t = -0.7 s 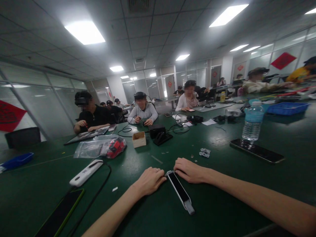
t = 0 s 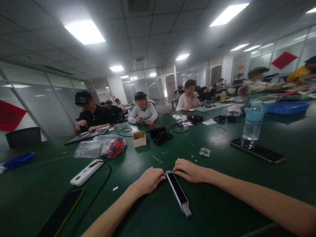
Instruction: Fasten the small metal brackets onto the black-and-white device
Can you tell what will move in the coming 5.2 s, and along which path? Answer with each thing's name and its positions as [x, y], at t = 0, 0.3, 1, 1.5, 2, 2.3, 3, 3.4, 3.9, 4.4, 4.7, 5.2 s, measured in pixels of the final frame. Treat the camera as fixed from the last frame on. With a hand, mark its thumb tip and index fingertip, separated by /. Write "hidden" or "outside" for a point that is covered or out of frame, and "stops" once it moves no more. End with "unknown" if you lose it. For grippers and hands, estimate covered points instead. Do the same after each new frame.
black-and-white device: [178, 192] [177, 191] [172, 188] stops
small metal bracket: [205, 153] [205, 153] [205, 153] [205, 153] [203, 152] [184, 154] [164, 169] [149, 170] [149, 175] [150, 177] [152, 177] [156, 177]
small metal bracket: [206, 151] [206, 151] [206, 151] [204, 149] [202, 149] [183, 150] [167, 165] [168, 162] [174, 166] [174, 167] hidden hidden
left hand: [165, 177]/[162, 180] [165, 175]/[162, 178] [164, 174]/[163, 173] [162, 172]/[161, 173] [161, 173]/[161, 175] [160, 172]/[160, 175] [165, 171]/[162, 175] [150, 166]/[150, 171] [151, 169]/[148, 171] [152, 171]/[152, 172] [156, 177]/[157, 173] [159, 174]/[161, 173]
right hand: [176, 173]/[174, 175] [175, 172]/[174, 174] [174, 171]/[173, 168] [206, 146]/[205, 147] [204, 149]/[205, 150] [186, 152]/[185, 153] [169, 169]/[168, 169] [172, 166]/[170, 166] stops

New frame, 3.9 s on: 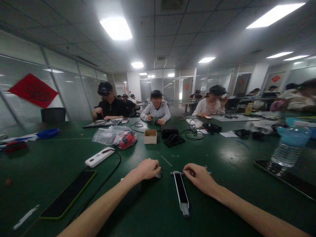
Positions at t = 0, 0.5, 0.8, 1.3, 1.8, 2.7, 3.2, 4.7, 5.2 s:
small metal bracket: [159, 174] [160, 177] [163, 177] [168, 178] [167, 178] [168, 177] [170, 175] hidden hidden
left hand: [160, 168]/[157, 170] [161, 171]/[160, 172] [164, 178]/[166, 174] [168, 175]/[170, 175] [167, 175]/[168, 174] [168, 173]/[170, 174] stops
right hand: [185, 172]/[183, 173] [186, 171]/[183, 172] [187, 172]/[183, 173] [185, 173]/[182, 173] [185, 173]/[182, 173] [185, 173]/[183, 172] [185, 173]/[183, 172] [209, 160]/[205, 160] [200, 162]/[200, 163]

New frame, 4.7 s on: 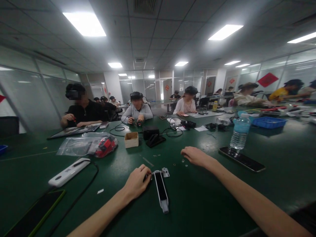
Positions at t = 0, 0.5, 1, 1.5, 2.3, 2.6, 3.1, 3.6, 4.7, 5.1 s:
right hand: [186, 156]/[182, 157] [178, 159]/[178, 160] [166, 171]/[165, 171] [165, 172]/[163, 173] [167, 174]/[163, 178] [166, 176]/[163, 179] [164, 177]/[166, 176] [164, 173]/[164, 173] [176, 166]/[174, 164] [170, 163]/[168, 165]

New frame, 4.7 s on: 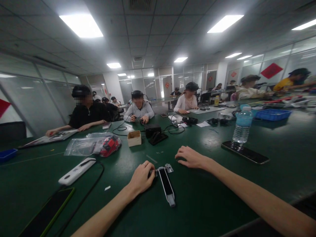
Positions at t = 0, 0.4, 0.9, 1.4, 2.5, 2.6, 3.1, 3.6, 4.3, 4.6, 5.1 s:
left hand: [154, 171]/[154, 171] [153, 170]/[155, 166] [164, 173]/[164, 172] [163, 176]/[164, 176] [155, 173]/[156, 173] stops
right hand: [179, 162]/[176, 160] [173, 159]/[171, 161] [167, 170]/[163, 172] [164, 173]/[161, 171] [168, 169]/[169, 169] [168, 170]/[168, 169] [169, 170]/[167, 169] [187, 157]/[187, 156] [172, 165]/[170, 166] [169, 168]/[170, 168] [169, 170]/[169, 168]

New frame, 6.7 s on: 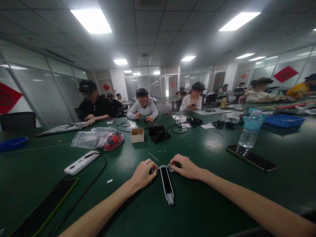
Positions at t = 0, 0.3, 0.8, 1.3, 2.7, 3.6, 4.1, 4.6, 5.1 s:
left hand: [156, 170]/[157, 170] [157, 170]/[157, 170] [157, 169]/[157, 170] [157, 170]/[157, 170] [157, 168]/[156, 167] [165, 173]/[166, 171] [155, 168]/[155, 169] [157, 169]/[156, 169] [157, 172]/[156, 169]
right hand: [171, 167]/[171, 167] [171, 166]/[170, 166] [173, 163]/[171, 165] [174, 164]/[172, 167] [177, 160]/[175, 161] [167, 176]/[165, 174] [171, 165]/[170, 165] [171, 168]/[170, 167] [171, 168]/[169, 167]

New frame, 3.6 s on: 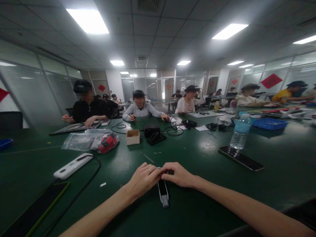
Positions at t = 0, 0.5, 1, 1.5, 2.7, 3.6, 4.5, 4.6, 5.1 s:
left hand: [160, 175]/[161, 173] [150, 170]/[151, 171] [152, 171]/[151, 172] stops
right hand: [162, 178]/[160, 176] [166, 167]/[165, 167] [166, 170]/[165, 169] stops

